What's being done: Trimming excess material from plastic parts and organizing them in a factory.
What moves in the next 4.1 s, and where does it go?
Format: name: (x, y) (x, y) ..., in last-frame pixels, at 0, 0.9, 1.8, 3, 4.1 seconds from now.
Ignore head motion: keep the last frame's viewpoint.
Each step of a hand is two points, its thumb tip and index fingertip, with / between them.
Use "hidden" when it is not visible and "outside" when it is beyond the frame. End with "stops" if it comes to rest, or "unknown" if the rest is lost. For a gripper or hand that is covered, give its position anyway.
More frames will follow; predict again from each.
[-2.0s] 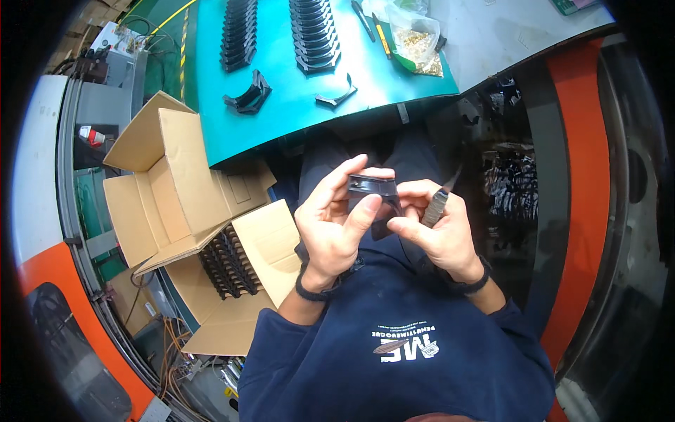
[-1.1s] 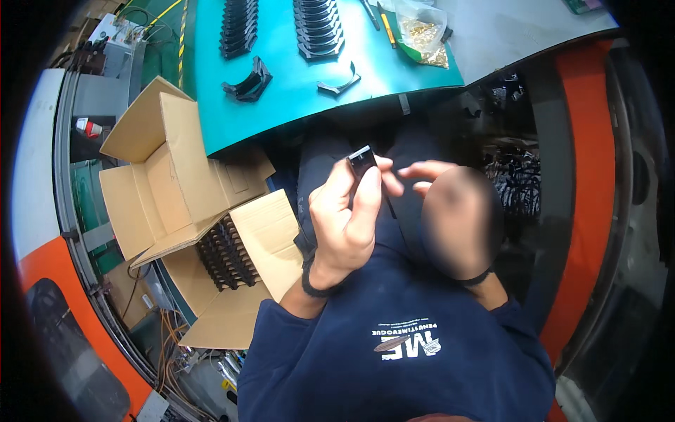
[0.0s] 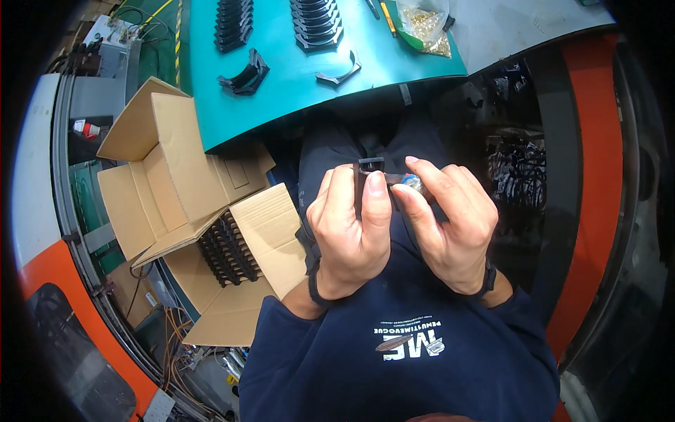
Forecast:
trimming knife with taped handle: (407, 181) (446, 171) (435, 176) (483, 177) (475, 183)
curved black plastic bracket: (368, 175) (316, 67) (323, 47) stops
curved black plastic bracket: (342, 77) (342, 77) (342, 77) (421, 184) (393, 178)
left hand: (375, 177)/(375, 182) (320, 69)/(323, 79) (329, 56)/(323, 46) (405, 201)/(383, 132) (374, 167)/(368, 136)
right hand: (399, 193)/(415, 162) (445, 177)/(451, 168) (434, 182)/(438, 169) (450, 169)/(434, 169) (456, 192)/(415, 156)

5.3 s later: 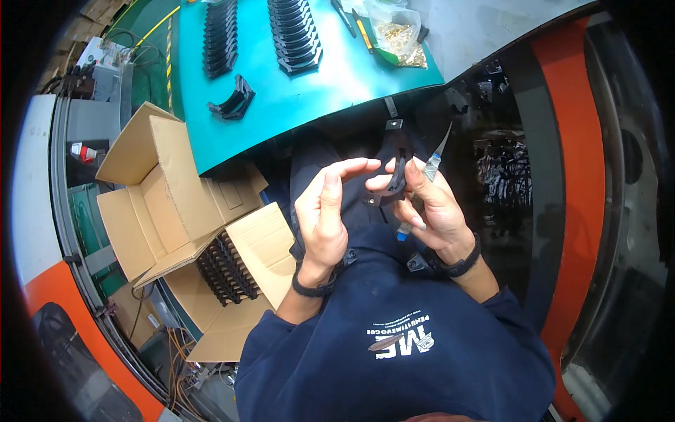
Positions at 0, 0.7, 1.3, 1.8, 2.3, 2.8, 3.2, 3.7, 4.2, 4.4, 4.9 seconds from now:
trimming knife with taped handle: (431, 168) (425, 180) (404, 188) (400, 189) (402, 187) (421, 178) (418, 177) (419, 174) (415, 192) (410, 191) (404, 177)
curved black plastic bracket: (398, 174) (355, 187) (347, 197) (343, 197) (345, 195) (331, 187) (331, 187) (333, 160) (315, 85) (310, 78) (302, 76)
left hand: (331, 174)/(363, 162) (363, 193)/(372, 189) (369, 195)/(362, 195) (365, 193)/(358, 198) (367, 190)/(360, 195) (345, 181)/(353, 199) (344, 183)/(354, 196) (354, 163)/(354, 155) (319, 92)/(316, 84) (310, 85)/(309, 76) (241, 101)/(232, 94)
right hand: (418, 159)/(395, 170) (410, 195)/(418, 159) (394, 198)/(413, 168) (390, 197)/(407, 170) (392, 194)/(411, 168) (412, 185)/(427, 167) (410, 184)/(424, 168) (412, 180)/(424, 167) (411, 196)/(420, 185) (407, 194)/(417, 183) (397, 181)/(408, 168)

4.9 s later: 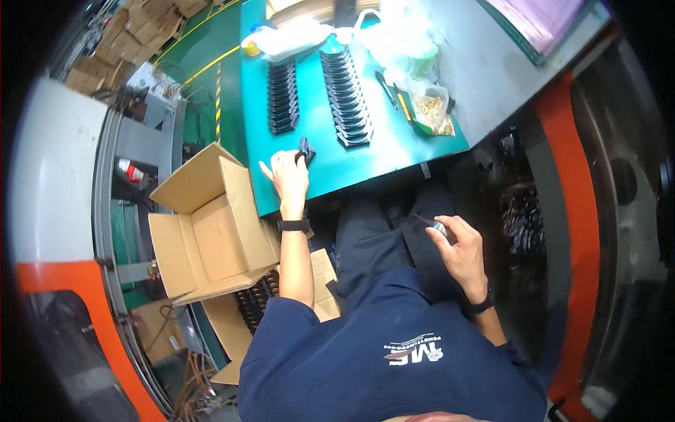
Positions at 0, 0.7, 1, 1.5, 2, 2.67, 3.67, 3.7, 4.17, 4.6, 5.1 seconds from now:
trimming knife with taped handle: (437, 227) (428, 197) (452, 207) (460, 218) (450, 226) (461, 210) (451, 236) (451, 237) (446, 240) (444, 247) (426, 238)
curved black plastic bracket: (298, 156) (377, 244) (384, 244) (398, 239) (407, 230) (434, 221) (424, 228) (423, 229) (408, 230) (381, 240) (384, 256)
left hand: (302, 158)/(295, 151) (394, 253)/(336, 221) (391, 256)/(352, 220) (392, 253)/(357, 217) (401, 233)/(392, 205) (397, 249)/(408, 221) (421, 253)/(421, 242) (422, 252)/(421, 241) (415, 246)/(410, 235) (391, 243)/(392, 231) (404, 252)/(389, 241)
right hand: (431, 230)/(439, 220) (401, 203)/(394, 200) (438, 199)/(408, 195) (423, 236)/(419, 215) (421, 239)/(409, 237) (439, 213)/(432, 219) (424, 249)/(413, 236) (424, 249)/(413, 236) (418, 246)/(411, 247) (422, 259)/(419, 238) (421, 245)/(431, 220)

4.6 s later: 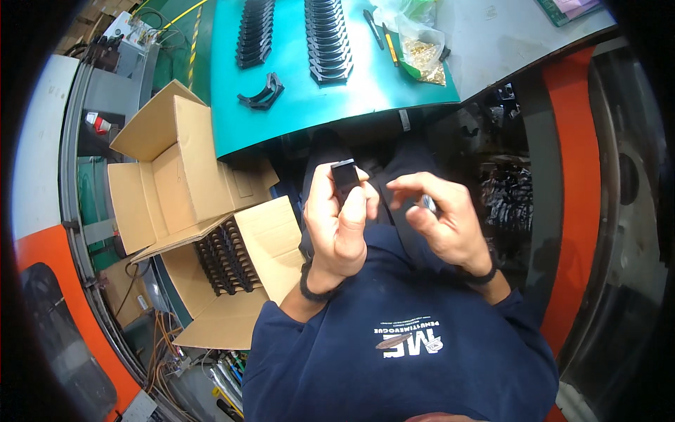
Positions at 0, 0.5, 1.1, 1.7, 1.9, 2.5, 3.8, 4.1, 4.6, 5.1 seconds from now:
trimming knife with taped handle: (427, 203) (407, 187) (405, 189) (406, 189) (407, 188) (435, 181) (417, 188) (418, 190) (415, 191) (413, 181)
curved black plastic bracket: (346, 181) (349, 203) (348, 203) (348, 207) (347, 206) (262, 101) (252, 119) (248, 75) (258, 68) (251, 69)
left hand: (361, 189)/(363, 176) (377, 202)/(358, 187) (377, 196)/(359, 192) (379, 194)/(362, 194) (376, 192)/(360, 195) (277, 99)/(279, 117) (264, 128)/(281, 126) (260, 83)/(252, 77) (255, 77)/(257, 68) (271, 98)/(264, 93)
right hand: (399, 214)/(396, 188) (399, 197)/(416, 164) (396, 199)/(413, 167) (396, 199)/(415, 169) (399, 198)/(417, 168) (436, 187)/(443, 174) (416, 191)/(424, 180) (417, 193)/(425, 183) (413, 193)/(419, 185) (411, 187)/(416, 177)

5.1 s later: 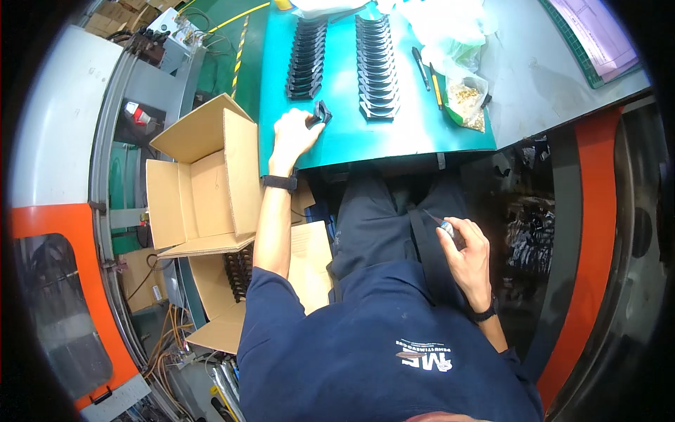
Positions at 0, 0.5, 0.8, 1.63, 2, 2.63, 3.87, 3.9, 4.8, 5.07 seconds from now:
trimming knife with taped handle: (445, 226) (456, 235) (470, 211) (485, 231) (478, 235) (453, 233) (460, 220) (458, 220) (426, 239) (426, 239)
curved black plastic bracket: (315, 118) (312, 103) (448, 209) (437, 233) (434, 233) (417, 224) (431, 226) (429, 229) (401, 247) (399, 246)
left hand: (317, 126)/(311, 119) (309, 112)/(307, 107) (412, 217)/(426, 201) (423, 251)/(390, 191) (422, 250)/(392, 194) (411, 232)/(399, 195) (421, 265)/(417, 246) (421, 269)/(418, 249) (406, 242)/(405, 235) (404, 239)/(401, 237)
right hand: (443, 232)/(448, 222) (445, 232)/(449, 224) (445, 208)/(440, 184) (475, 222)/(443, 197) (440, 238)/(443, 199) (417, 243)/(410, 230) (440, 213)/(425, 218) (436, 213)/(424, 217) (425, 249)/(436, 223) (424, 248)/(435, 223)

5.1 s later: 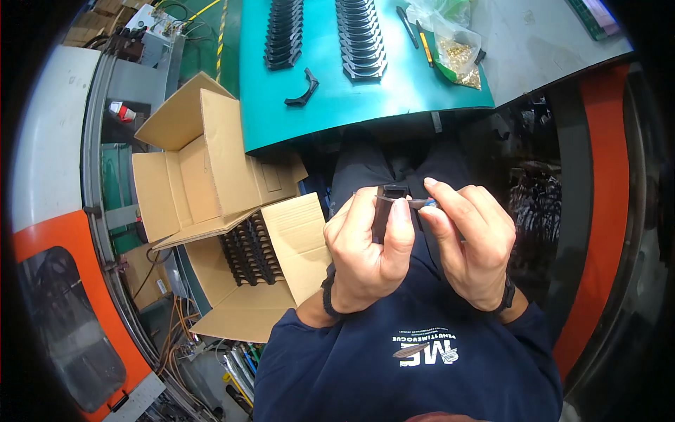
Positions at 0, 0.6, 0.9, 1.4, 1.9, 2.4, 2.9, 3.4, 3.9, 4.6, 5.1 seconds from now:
trimming knife with taped handle: (424, 203) (426, 199) (426, 195) (451, 181) (460, 202) (450, 203) (480, 175) (502, 176) (503, 183) (493, 208) (475, 197)
curved black plastic bracket: (386, 209) (388, 207) (388, 206) (370, 176) (289, 72) (279, 70) stops
curved black plastic bracket: (307, 95) (307, 95) (307, 95) (307, 95) (307, 95) (307, 95) (417, 153) (446, 184) (438, 190) (430, 168) (433, 178)
left hand: (398, 204)/(394, 202) (402, 197)/(397, 201) (407, 195)/(397, 201) (360, 166)/(375, 189) (291, 89)/(288, 73) (283, 69)/(274, 65) (404, 164)/(402, 158) (439, 210)/(392, 129) (432, 204)/(391, 139) (403, 166)/(400, 145) (424, 184)/(419, 148)
right hand: (422, 213)/(433, 184) (423, 210)/(435, 181) (424, 207)/(435, 178) (453, 187)/(460, 169) (466, 206)/(469, 194) (448, 206)/(454, 192) (462, 166)/(458, 163) (475, 164)/(464, 175) (492, 166)/(456, 176) (449, 208)/(459, 180) (430, 207)/(427, 187)

